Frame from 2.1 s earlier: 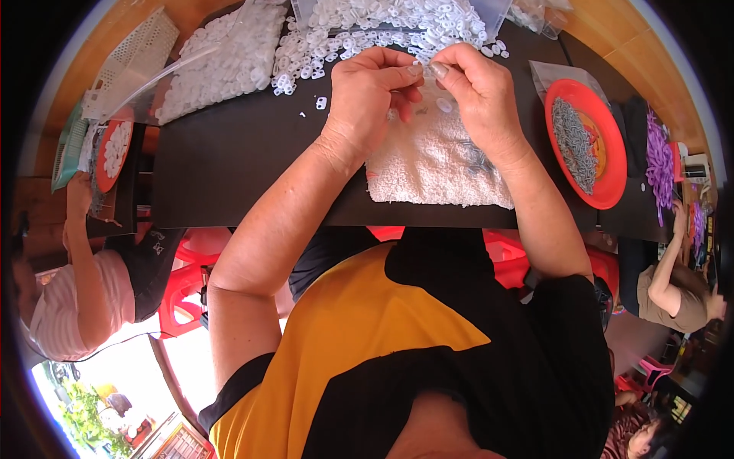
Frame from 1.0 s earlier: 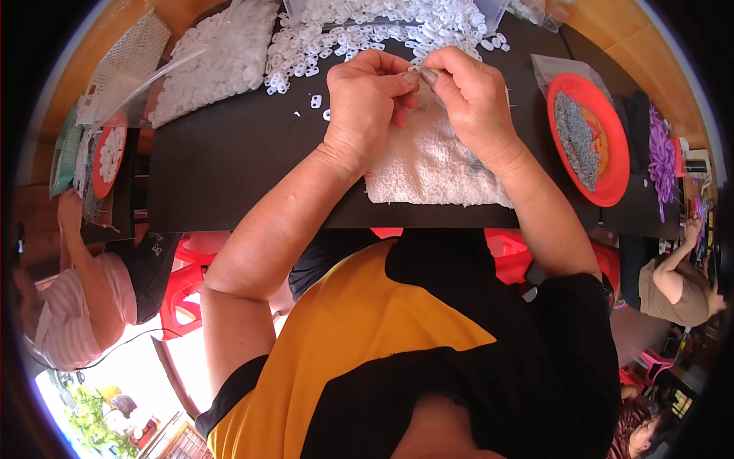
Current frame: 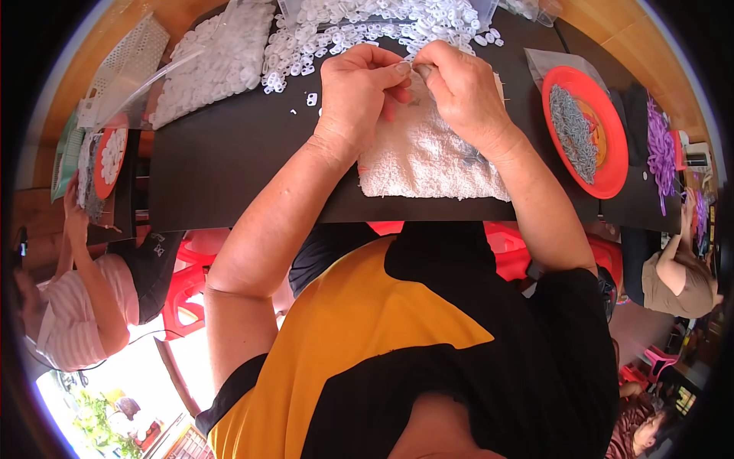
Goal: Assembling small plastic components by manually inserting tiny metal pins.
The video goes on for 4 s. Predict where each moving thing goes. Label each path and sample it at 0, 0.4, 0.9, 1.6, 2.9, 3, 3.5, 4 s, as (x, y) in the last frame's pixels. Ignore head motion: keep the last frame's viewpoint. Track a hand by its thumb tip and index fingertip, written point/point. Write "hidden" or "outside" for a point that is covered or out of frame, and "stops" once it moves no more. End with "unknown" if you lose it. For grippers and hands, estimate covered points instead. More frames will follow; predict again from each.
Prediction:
white plastic two-hole piece: (409, 64) (407, 67) (398, 59) (392, 49) (397, 53) (398, 53) (407, 59) (411, 62)
white plastic oval piece: (437, 97) (437, 97) (437, 97) (434, 86) (431, 83) (430, 83) (432, 51) (421, 56)
left hand: (406, 65)/(403, 68) (405, 71)/(405, 72) (394, 57)/(394, 61) (381, 49)/(385, 49) (387, 50)/(389, 52) (388, 51)/(389, 52) (401, 60)/(400, 60) (402, 62)/(404, 65)
right hand: (431, 72)/(423, 66) (427, 76)/(418, 72) (447, 57)/(439, 51) (445, 97)/(444, 89) (442, 78)/(443, 71) (439, 80)/(440, 73) (438, 55)/(434, 50) (426, 61)/(423, 54)

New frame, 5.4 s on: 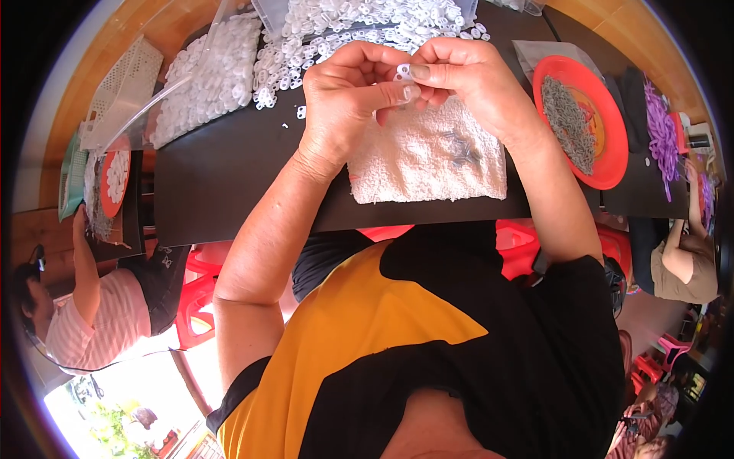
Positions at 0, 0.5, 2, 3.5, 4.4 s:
white plastic two-hole piece: (401, 78) (414, 89) (405, 97) hidden hidden
white plastic oval piece: (404, 70) (413, 78) (405, 93) hidden hidden
left hand: (414, 86)/(405, 63) (426, 99)/(414, 68) (427, 109)/(411, 92) (316, 117)/(305, 113) (416, 94)/(412, 83)
right hand: (416, 68)/(414, 82) (425, 72)/(428, 89) (416, 83)/(416, 104) (433, 84)/(440, 79) (435, 72)/(426, 61)

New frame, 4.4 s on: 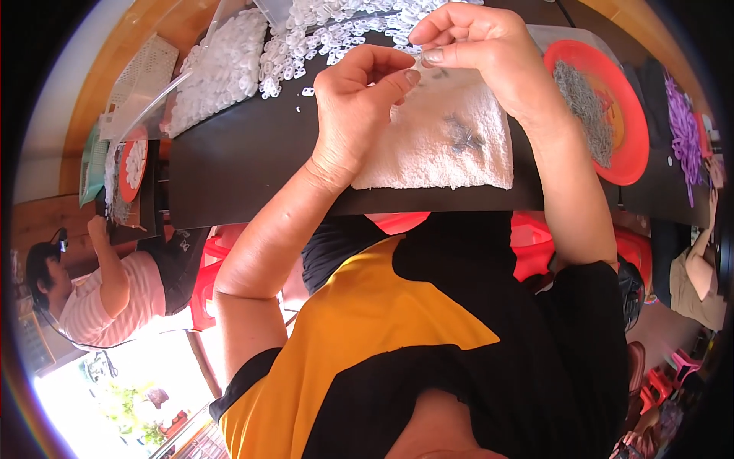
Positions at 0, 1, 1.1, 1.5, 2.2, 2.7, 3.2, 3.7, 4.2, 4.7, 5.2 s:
white plastic two-hole piece: hidden hidden hidden hidden (426, 46) (407, 40) (405, 43) (402, 52) (401, 51) (406, 55) (404, 61)
tiny metal pin: (419, 57) (399, 70) (398, 66) (400, 70) (421, 29) (409, 36) (414, 42) (406, 48) (407, 48) hidden hidden
left hand: (414, 77)/(411, 66) (326, 82)/(321, 79) (313, 88)/(305, 81) (318, 89)/(309, 85) (437, 58)/(419, 50) (391, 42)/(398, 44) (397, 44)/(400, 47) (404, 55)/(405, 55) (399, 53)/(401, 54) (404, 58)/(405, 59) (405, 66)/(404, 65)
right hand: (431, 53)/(421, 43) (413, 73)/(408, 70) (413, 71)/(407, 67) (414, 71)/(407, 71) (431, 34)/(427, 30) (424, 37)/(422, 33) (428, 46)/(427, 39) (430, 51)/(421, 43) (432, 53)/(423, 46) (432, 58)/(422, 51) (427, 66)/(419, 62)

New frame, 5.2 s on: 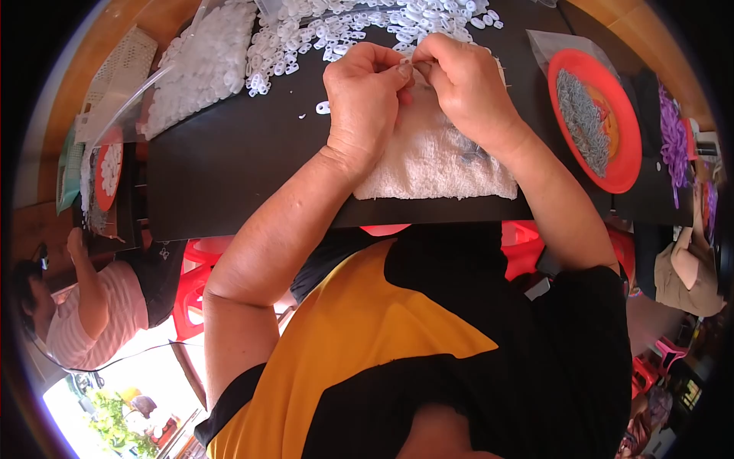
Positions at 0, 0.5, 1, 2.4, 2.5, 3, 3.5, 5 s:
white plastic two-hole piece: (407, 62) (407, 59) hidden (399, 43) (403, 44) (407, 50) stops
white plastic oval piece: (323, 108) (323, 108) (323, 108) hidden hidden (422, 38) (420, 38) (413, 44)
left hand: (407, 67)/(407, 66) (407, 56)/(403, 57) (247, 5)/(249, 8) (391, 44)/(393, 43) (390, 45)/(390, 44) (396, 48)/(391, 49) (398, 50)/(396, 51) (405, 51)/(399, 50)
right hand: (432, 68)/(423, 64) (428, 62)/(415, 55) (347, 82)/(343, 80) (425, 65)/(420, 62) (425, 65)/(425, 61) (428, 36)/(422, 32) (431, 36)/(423, 27) (430, 43)/(421, 30)

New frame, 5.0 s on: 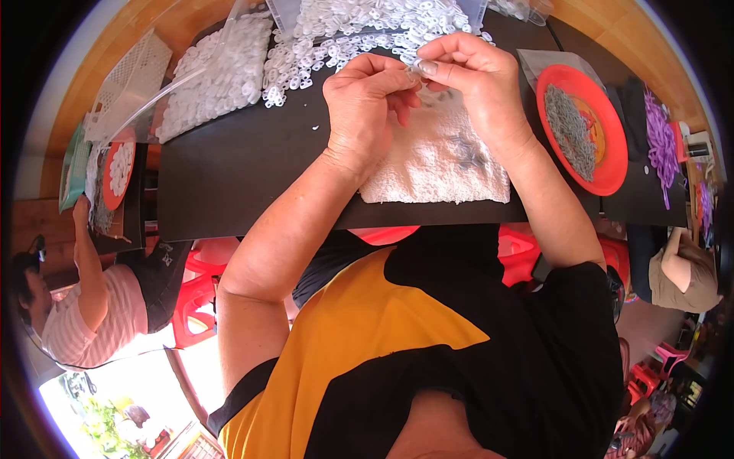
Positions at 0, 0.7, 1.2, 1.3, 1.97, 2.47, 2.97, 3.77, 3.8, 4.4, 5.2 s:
white plastic two-hole piece: (413, 72) (427, 80) (421, 78) (426, 78) (433, 85) (435, 85) (439, 89) (433, 93) (432, 93) (422, 96) (135, 37)
white plastic oval piece: (419, 67) (431, 69) (427, 70) (432, 69) (432, 77) (434, 74) (435, 77) (431, 85) (430, 85) (424, 93) (136, 34)
left hand: (410, 72)/(404, 71) (434, 89)/(425, 67) (435, 85)/(422, 63) (439, 88)/(426, 63) (445, 95)/(430, 71) (446, 99)/(431, 70) (447, 103)/(431, 74) (448, 111)/(431, 79) (447, 111)/(430, 80) (442, 107)/(422, 86) (149, 31)/(138, 34)
right hand: (432, 65)/(424, 54) (442, 69)/(428, 45) (435, 68)/(432, 76) (439, 66)/(438, 77) (443, 70)/(439, 85) (443, 69)/(439, 84) (444, 70)/(444, 88) (443, 77)/(447, 100) (443, 78)/(447, 100) (437, 87)/(440, 107) (446, 74)/(445, 67)

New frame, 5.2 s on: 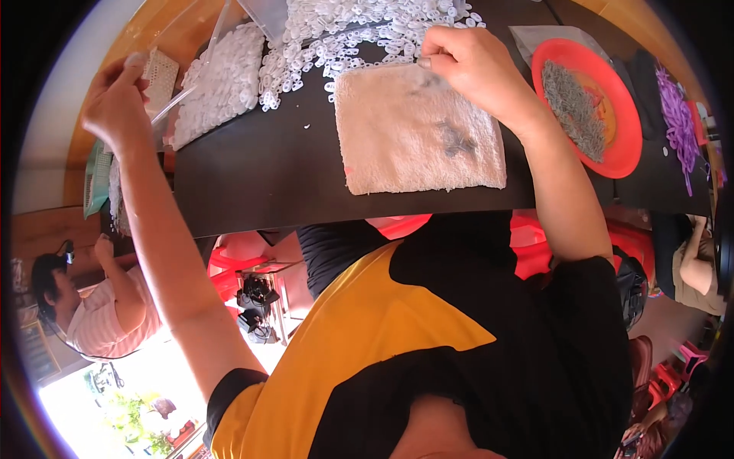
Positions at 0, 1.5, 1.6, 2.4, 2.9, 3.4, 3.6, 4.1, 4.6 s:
tiny metal pin: hidden (401, 67) (394, 77) (394, 98) (398, 89) (398, 85) (401, 80) (405, 55) (405, 56)
left hand: (147, 54)/(138, 57) (392, 87)/(394, 90) (395, 91)/(395, 92) (384, 95)/(388, 98) (306, 84)/(297, 79) (305, 81)/(298, 82) (312, 82)/(306, 83) (407, 79)/(402, 76) (419, 80)/(407, 75)
right hand: (432, 59)/(432, 52) (412, 73)/(413, 75) (408, 77)/(414, 83) (409, 96)/(398, 86) (416, 91)/(407, 86) (414, 88)/(405, 82) (415, 83)/(410, 77) (416, 61)/(413, 54) (415, 59)/(412, 53)

